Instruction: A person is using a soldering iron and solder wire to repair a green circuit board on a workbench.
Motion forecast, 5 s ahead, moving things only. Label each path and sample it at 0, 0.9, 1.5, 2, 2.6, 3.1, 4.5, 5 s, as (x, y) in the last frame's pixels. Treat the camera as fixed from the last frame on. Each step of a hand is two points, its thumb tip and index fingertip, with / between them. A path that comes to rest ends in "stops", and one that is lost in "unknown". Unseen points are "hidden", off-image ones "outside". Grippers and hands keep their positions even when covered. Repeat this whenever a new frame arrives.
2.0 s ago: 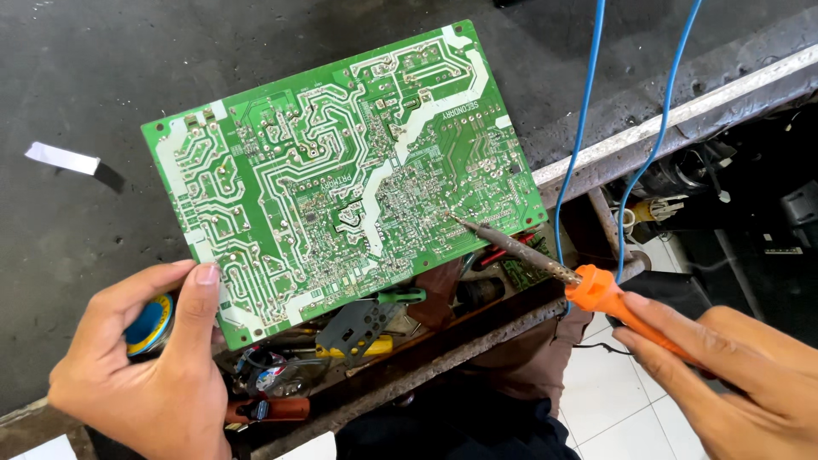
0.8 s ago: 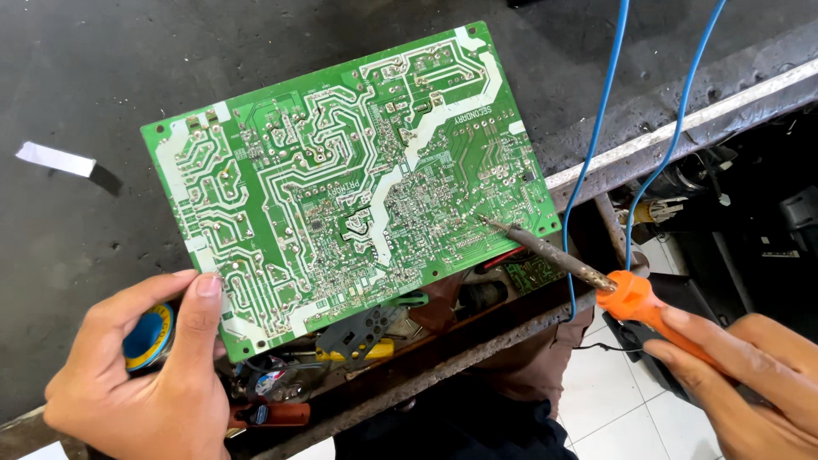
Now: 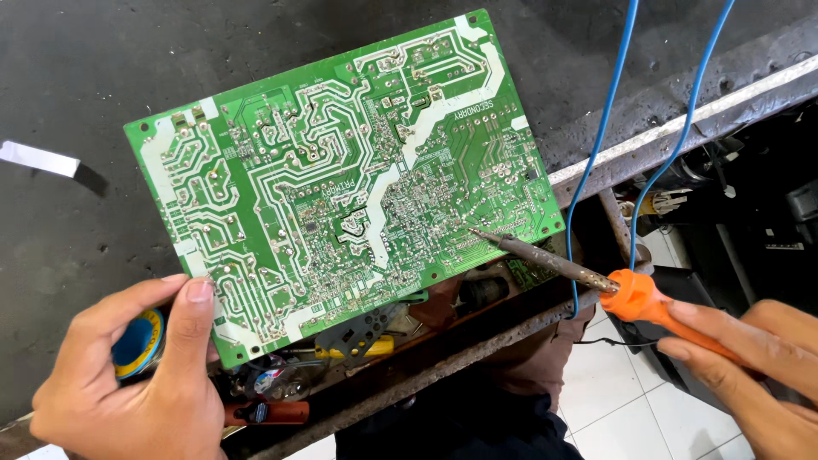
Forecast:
green circuit board: (349, 188) (346, 186) (346, 186) (358, 187) (351, 195) outside (275, 17) (267, 28)
orange-handled soldering iron: (633, 296) (634, 316) (621, 320) (599, 300) (612, 154) outside (555, 26) (545, 37)
blue and yellow solder wire spool: (134, 342) (134, 340) (133, 342) (163, 358) (93, 237) outside outside outside
left hand: (197, 269)/(177, 278) (200, 269)/(176, 275) (199, 268)/(177, 275) (273, 346)/(187, 259) (139, 168)/(115, 201) outside (5, 94)/outside (19, 96)/(17, 27)
right hand: (680, 358)/(671, 296) (675, 374)/(674, 316) (669, 386)/(645, 360) (624, 326)/(616, 323) (510, 223)/(554, 238) (458, 84)/(514, 118) (480, 77)/(497, 89) (478, 90)/(494, 81)

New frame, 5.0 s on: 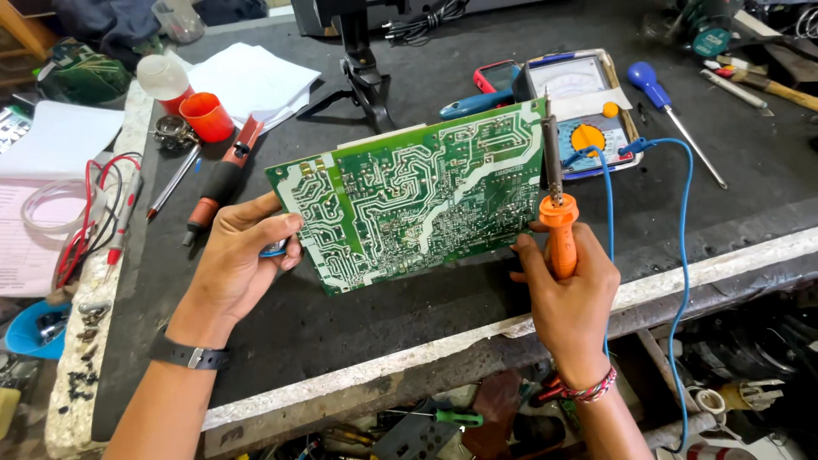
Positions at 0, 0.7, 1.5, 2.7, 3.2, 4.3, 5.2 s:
orange-handled soldering iron: (559, 212) (557, 211) (527, 237) (457, 209) (455, 222) (444, 243) (435, 249)
left hand: (301, 221)/(309, 195) (308, 232)/(314, 206) (311, 233)/(317, 204) (314, 240)/(323, 205) (313, 246)/(322, 218) (313, 244)/(324, 211) (313, 247)/(320, 225)
right hand: (522, 236)/(532, 233) (525, 241)/(529, 237) (536, 267)/(542, 286) (468, 233)/(478, 214) (471, 241)/(491, 250) (458, 258)/(486, 298) (446, 269)/(461, 282)

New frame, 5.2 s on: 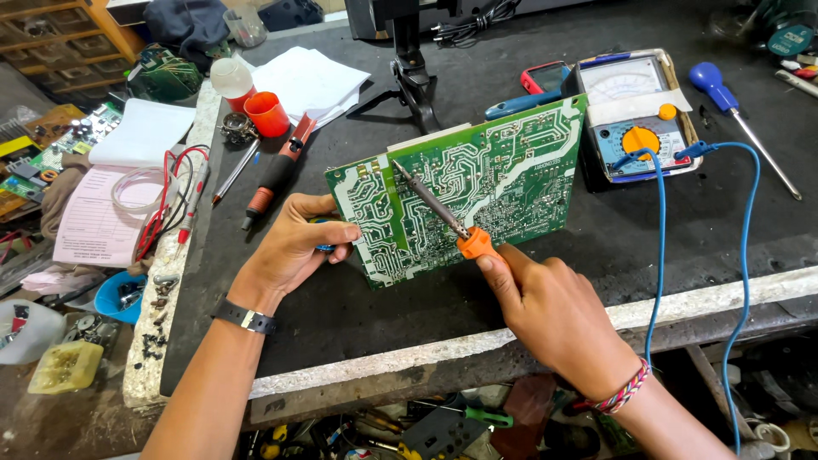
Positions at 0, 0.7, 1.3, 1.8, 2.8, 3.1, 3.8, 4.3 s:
green circuit board: (459, 193) (457, 193) (455, 193) (454, 195) (454, 195) (463, 196) (464, 204) (460, 243)
orange-handled soldering iron: (474, 244) (437, 268) (418, 266) (444, 279) (606, 149) (644, 150) (672, 166) (676, 166)
left hand: (358, 235)/(366, 215) (358, 233)/(367, 214) (358, 229)/(368, 207) (354, 222)/(363, 199) (356, 232)/(362, 210) (358, 239)/(364, 222) (353, 235)/(361, 225) (356, 221)/(356, 222)
right hand: (484, 264)/(498, 278) (438, 292)/(445, 317) (409, 287)/(408, 311) (447, 295)/(441, 343) (564, 174)/(575, 189) (584, 173)/(582, 181) (582, 183)/(616, 213) (565, 193)/(610, 215)

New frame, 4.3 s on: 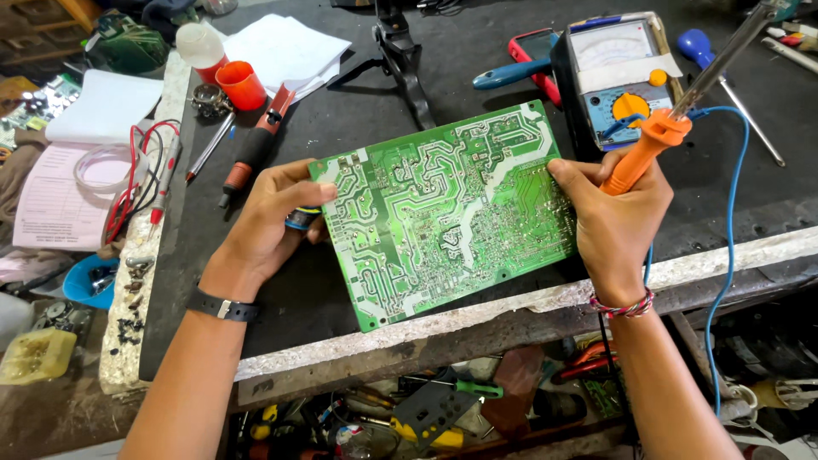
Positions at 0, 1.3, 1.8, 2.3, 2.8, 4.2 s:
orange-handled soldering iron: (665, 129) (605, 383) (600, 349) (568, 333) (493, 351) (476, 345)
blue and yellow solder wire spool: (302, 217) (454, 421) (387, 415) (322, 410) hidden hidden
left hand: (335, 193)/(336, 195) (470, 391)/(474, 393) (472, 398)/(472, 391) (358, 370)/(357, 360) (316, 312)/(316, 312) (324, 305)/(330, 304)
right hand: (552, 161)/(597, 182) (517, 459)/(565, 436) (513, 415)/(564, 407) (577, 364)/(574, 353) (522, 378)/(518, 339) (506, 366)/(497, 328)

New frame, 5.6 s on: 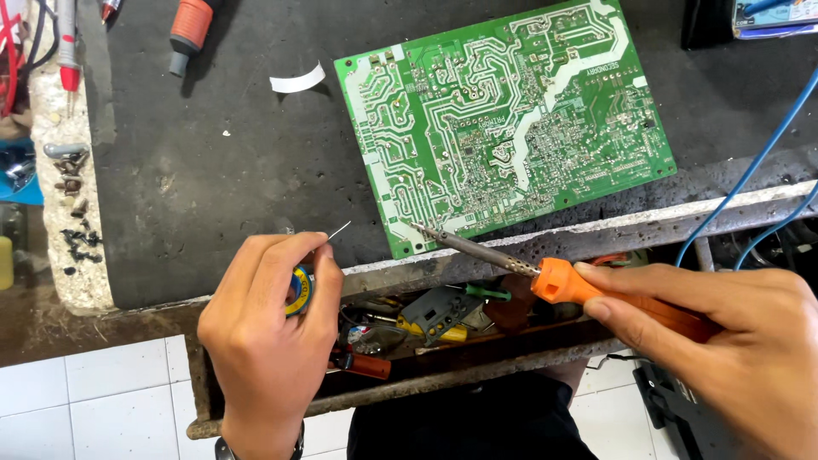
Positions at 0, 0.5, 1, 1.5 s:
orange-handled soldering iron: (556, 281) (565, 280) (545, 296) (543, 299)
blue and yellow solder wire spool: (294, 290) (264, 261) (257, 256) (258, 253)
left hand: (314, 242)/(323, 246) (300, 219)/(305, 222) (294, 213)/(297, 215) (294, 211)/(299, 213)
right hand: (597, 308)/(585, 271) (612, 299)/(585, 278) (589, 324)/(574, 287) (589, 322)/(561, 292)

